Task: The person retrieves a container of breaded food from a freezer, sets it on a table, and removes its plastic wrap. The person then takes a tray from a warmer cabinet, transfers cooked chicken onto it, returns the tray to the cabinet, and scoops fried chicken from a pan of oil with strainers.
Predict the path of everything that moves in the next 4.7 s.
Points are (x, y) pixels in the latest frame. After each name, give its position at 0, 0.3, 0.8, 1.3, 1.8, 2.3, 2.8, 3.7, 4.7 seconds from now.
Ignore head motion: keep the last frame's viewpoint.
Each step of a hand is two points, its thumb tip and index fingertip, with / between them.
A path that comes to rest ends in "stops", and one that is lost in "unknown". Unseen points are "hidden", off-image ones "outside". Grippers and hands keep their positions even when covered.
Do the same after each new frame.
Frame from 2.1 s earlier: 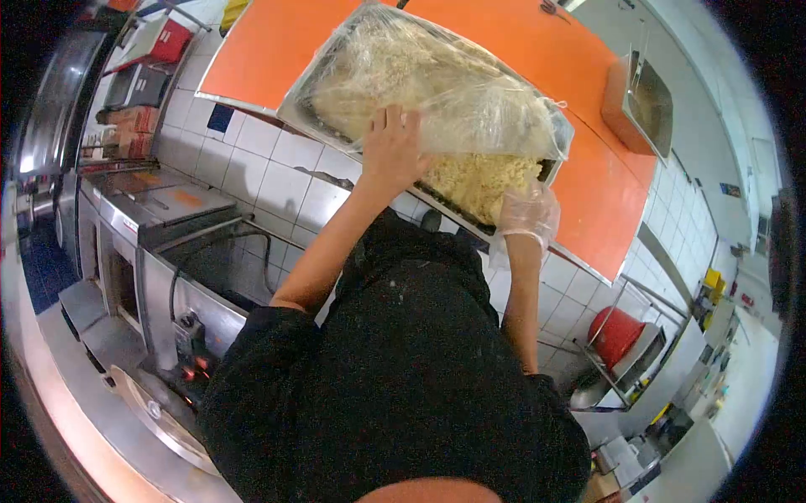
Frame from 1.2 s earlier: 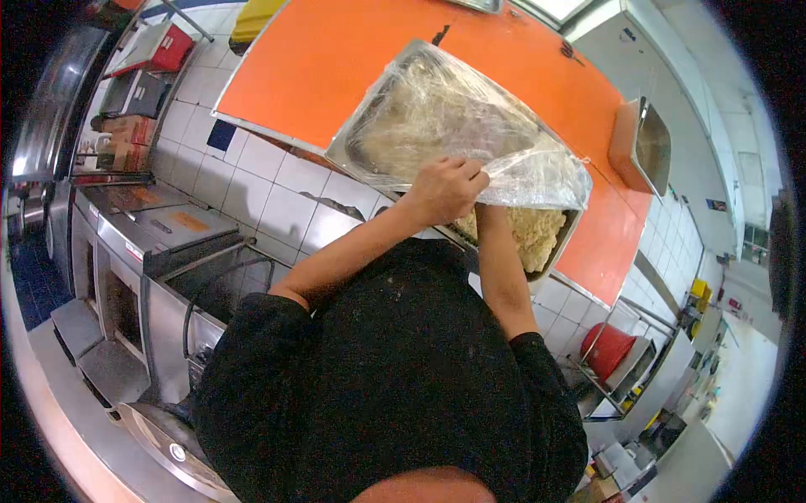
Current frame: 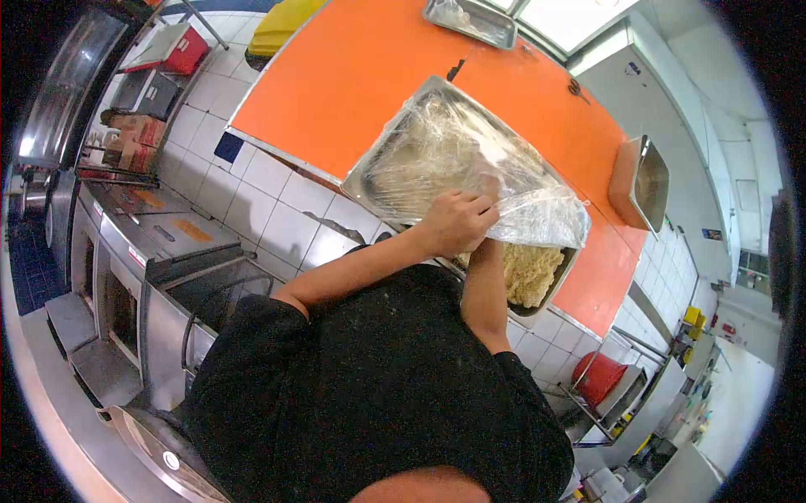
clear plastic wrap: (466, 166) (468, 166) (466, 165) (469, 167) (467, 168) (479, 175) (479, 173) (485, 183) (467, 167)
left hand: (485, 224)/(487, 214) (483, 227)/(488, 217) (483, 226)/(486, 216) (482, 224)/(485, 218) (482, 231)/(485, 222) (485, 222)/(489, 217) (486, 213)/(486, 210) (480, 216)/(480, 203) (390, 425)/(382, 426)
right hand: (457, 191)/(463, 173) (455, 191)/(461, 172) (461, 203)/(469, 184) (477, 219)/(488, 207) (448, 202)/(458, 190) (489, 227)/(502, 219) (493, 224)/(507, 211) (520, 267)/(524, 258) (516, 285)/(505, 278)

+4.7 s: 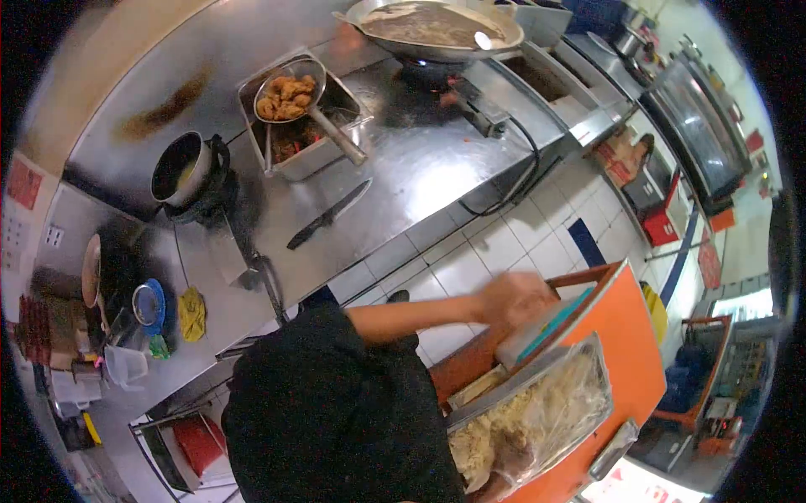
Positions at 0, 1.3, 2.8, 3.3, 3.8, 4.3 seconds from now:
left hand: (541, 305)/(540, 297) (356, 98)/(352, 97) (499, 241)/(501, 239) (497, 429)/(507, 424) (509, 462)/(513, 461) (525, 423)/(528, 424)
right hand: (511, 431)/(520, 423) (552, 356)/(560, 350) (493, 442)/(504, 447) (500, 462)/(501, 457) (502, 481)/(507, 473) (466, 484)/(477, 480)

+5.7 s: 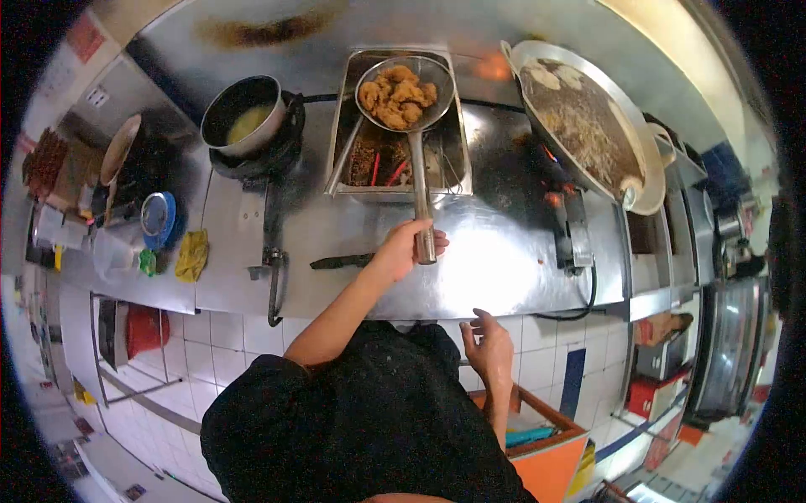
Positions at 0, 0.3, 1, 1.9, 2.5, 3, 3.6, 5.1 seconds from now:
long-handled metal mesh strainer: (407, 107) (405, 103) (410, 86) stops
sliding glass cabinet door: hidden hidden (732, 313) (732, 313) (736, 313) (730, 348) (729, 367) (729, 367)
batch of fried chicken pieces: (398, 97) (398, 96) (417, 80) stops
left hand: (428, 215)/(431, 222) (432, 205)/(437, 213) (617, 422)/(627, 414) (702, 335)/(707, 326) (740, 313)/(744, 302) (734, 344)/(739, 330) (732, 305)/(733, 301) (731, 301)/(730, 302)
right hand: (466, 323)/(478, 311) (499, 309)/(510, 296) (592, 369)/(593, 368) (639, 404)/(635, 409) (671, 395)/(669, 399) (686, 379)/(685, 382) (703, 358)/(703, 359) (727, 323)/(723, 323)

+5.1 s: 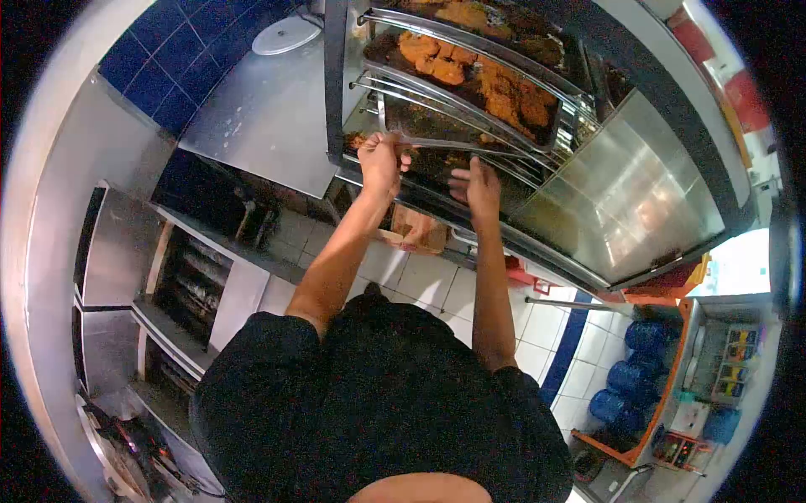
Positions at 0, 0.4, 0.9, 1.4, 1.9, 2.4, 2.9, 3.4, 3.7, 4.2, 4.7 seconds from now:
rectangular metal tray: (451, 136) (438, 128) (437, 153) (428, 155) (408, 210) (308, 381) outside outside outside (211, 492) outside
left hand: (392, 129)/(394, 134) (375, 117)/(367, 125) (348, 125)/(343, 130) (329, 150)/(328, 155) (296, 215)/(296, 216) (294, 497)/(291, 495) outside outside outside outside outside
right hand: (474, 157)/(469, 162) (480, 145)/(475, 148) (476, 202)/(469, 199) (516, 222)/(514, 222) (499, 299)/(490, 290) (434, 426)/(424, 409) outside outside outside outside outside

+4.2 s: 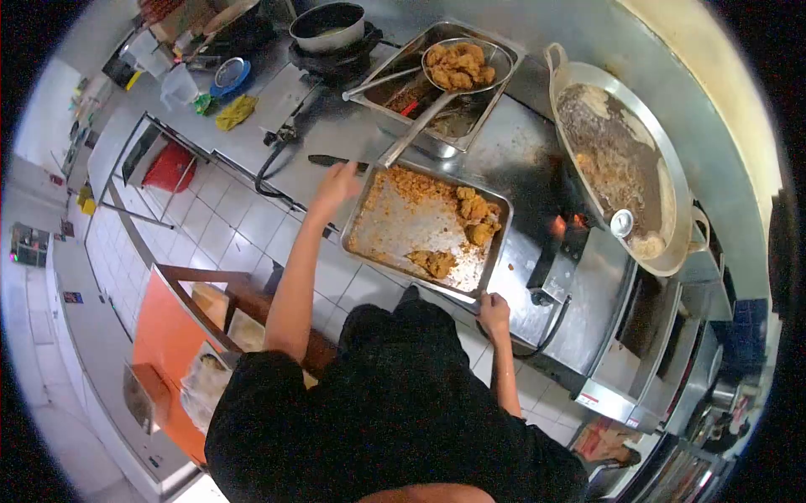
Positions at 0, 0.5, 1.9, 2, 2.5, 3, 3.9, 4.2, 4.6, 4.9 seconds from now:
long-handled metal mesh strainer: (458, 75) (453, 67) (450, 308) (456, 306) (435, 289) (427, 285) (400, 77) (445, 43) (437, 76) (446, 70)
rectangular metal tray: (428, 229) (419, 219) (452, 246) (452, 245) (441, 243) (439, 238) (432, 225) stops
batch of fried chicken pieces: (460, 67) (454, 61) (385, 235) (389, 228) (419, 222) (417, 218) (416, 209) (416, 201) stops
left hand: (354, 165)/(354, 175) (412, 126)/(402, 129) (365, 435)/(357, 428) (367, 437)/(356, 426) (365, 429)/(349, 417) (370, 431)/(351, 420) (349, 201)/(341, 198) (408, 116)/(401, 115) (406, 127)/(395, 132) (410, 124)/(397, 132)
right hand: (484, 291)/(485, 301) (463, 288)/(470, 290) (461, 294)/(459, 305) (461, 294)/(458, 305) (462, 291)/(456, 301) (468, 286)/(463, 294) (485, 286)/(483, 290) (479, 294)/(478, 298) (476, 304)/(477, 307) (483, 293)/(483, 297)

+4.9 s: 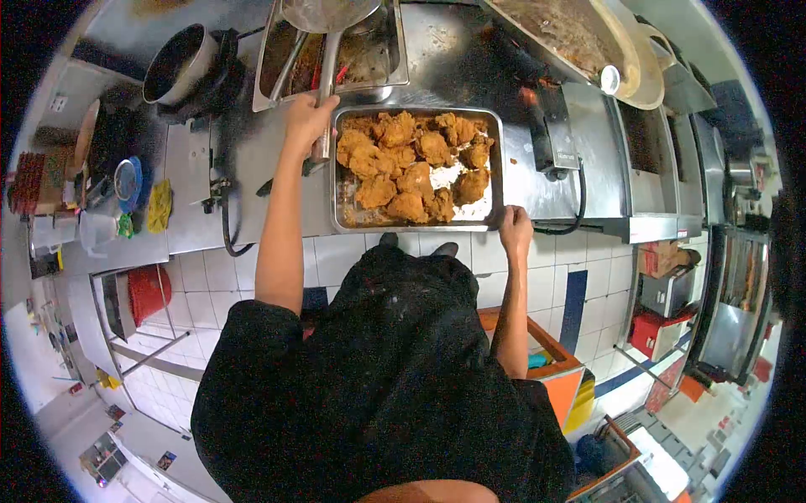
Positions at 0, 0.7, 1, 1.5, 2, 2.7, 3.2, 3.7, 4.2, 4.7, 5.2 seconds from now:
long-handled metal mesh strainer: (331, 18) outside outside outside hidden hidden hidden hidden hidden hidden hidden
rectangular metal tray: (418, 169) (428, 172) (480, 184) (494, 180) (471, 172) (466, 188) (459, 196) (463, 195) (476, 195) (506, 157) (504, 180)
batch of fried chicken pieces: (395, 161) (401, 165) (442, 169) (480, 157) (451, 140) (438, 173) (447, 172) (458, 170) (480, 180) (500, 148) hidden
left hand: (335, 93)/(328, 110) (337, 154)/(337, 146) (358, 139)/(358, 135) (405, 110)/(398, 112) (400, 104)/(399, 111) (380, 135)/(380, 140) (385, 141)/(386, 143) (391, 142)/(391, 148) (432, 116)/(430, 120) (487, 67)/(493, 71) (474, 97)/(486, 97)
right hand: (509, 203)/(510, 206) (517, 204)/(511, 208) (553, 232)/(544, 240) (566, 286)/(557, 284) (549, 298)/(545, 295) (582, 276)/(582, 269) (529, 275)/(539, 265) (517, 263)/(527, 254) (518, 275)/(528, 266) (532, 240)/(526, 229) (525, 224)/(524, 208)

